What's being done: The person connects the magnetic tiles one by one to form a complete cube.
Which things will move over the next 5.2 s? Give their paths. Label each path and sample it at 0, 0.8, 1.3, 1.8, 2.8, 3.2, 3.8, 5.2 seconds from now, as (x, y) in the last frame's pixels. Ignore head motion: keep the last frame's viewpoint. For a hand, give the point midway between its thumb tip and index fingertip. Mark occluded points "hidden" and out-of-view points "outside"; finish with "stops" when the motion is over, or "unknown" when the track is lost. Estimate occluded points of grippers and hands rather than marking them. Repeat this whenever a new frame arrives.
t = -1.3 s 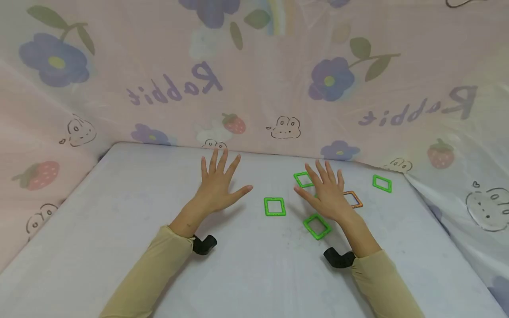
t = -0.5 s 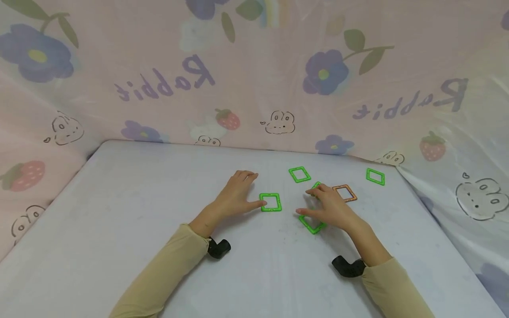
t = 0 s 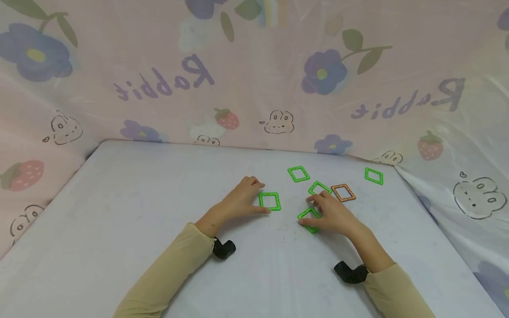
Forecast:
green square magnetic tile: (310, 220) (310, 219) (306, 216) (301, 204) (290, 194) (288, 194) (283, 196) (283, 197)
right hand: (307, 213) (308, 218) (303, 212) (299, 201) (292, 190) stops

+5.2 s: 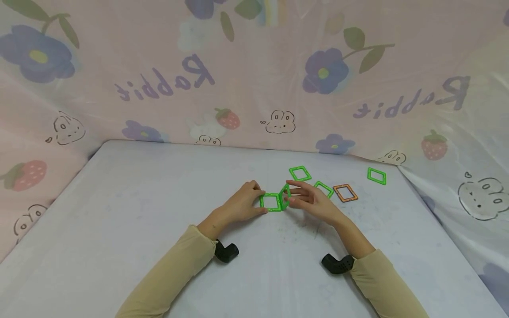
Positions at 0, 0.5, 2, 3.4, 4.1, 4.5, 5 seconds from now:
green square magnetic tile: (284, 197) (282, 194) (274, 189) stops
right hand: (292, 192) (290, 190) (283, 183) (282, 179) (296, 169) (299, 168) (301, 170)

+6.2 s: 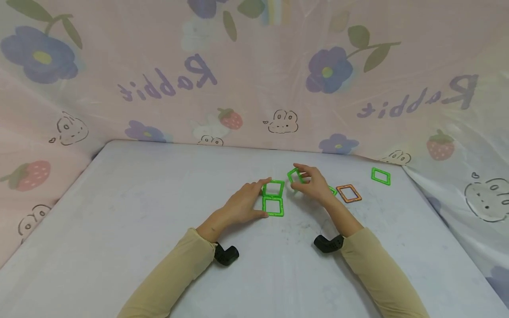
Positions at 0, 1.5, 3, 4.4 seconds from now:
green square magnetic tile: (296, 179) (288, 199) (287, 200) (284, 196)
right hand: (296, 175) (290, 196) stops

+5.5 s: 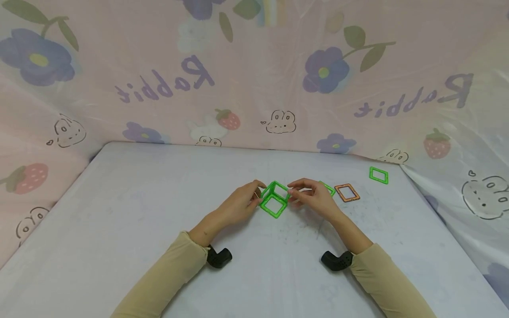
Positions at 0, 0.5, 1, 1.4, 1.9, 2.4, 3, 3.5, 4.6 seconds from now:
green square magnetic tile: (281, 192) (279, 190) (276, 188) stops
green square magnetic tile: (324, 189) (324, 189) (324, 189) (324, 189) (324, 189) (324, 189) (324, 189) (321, 190) (310, 191)
right hand: (292, 191) (290, 189) (288, 187) (287, 187) (285, 188) (299, 185) (313, 184) (318, 185) (309, 183)

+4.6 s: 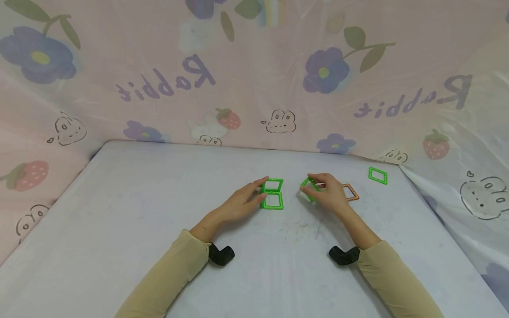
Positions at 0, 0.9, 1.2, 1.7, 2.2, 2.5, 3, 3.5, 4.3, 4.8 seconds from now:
green square magnetic tile: (309, 191) (298, 188) (296, 188) (290, 192) (287, 195) stops
right hand: (309, 183) (300, 182) (298, 183) (294, 186) (291, 189) stops

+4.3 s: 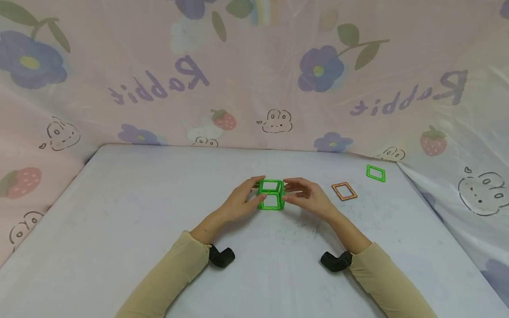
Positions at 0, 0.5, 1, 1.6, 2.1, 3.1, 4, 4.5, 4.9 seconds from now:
green square magnetic tile: (260, 194) (260, 194) (261, 197) (264, 202) (268, 203) stops
green square magnetic tile: (270, 186) (268, 186) (267, 186) (267, 187) (264, 190) stops
green square magnetic tile: (282, 195) (281, 194) (280, 192) (280, 188) (278, 187) (272, 186) stops
right hand: (287, 190) (287, 190) (289, 190) (290, 188) (290, 187) (286, 187) (283, 188) (293, 185) (308, 181)

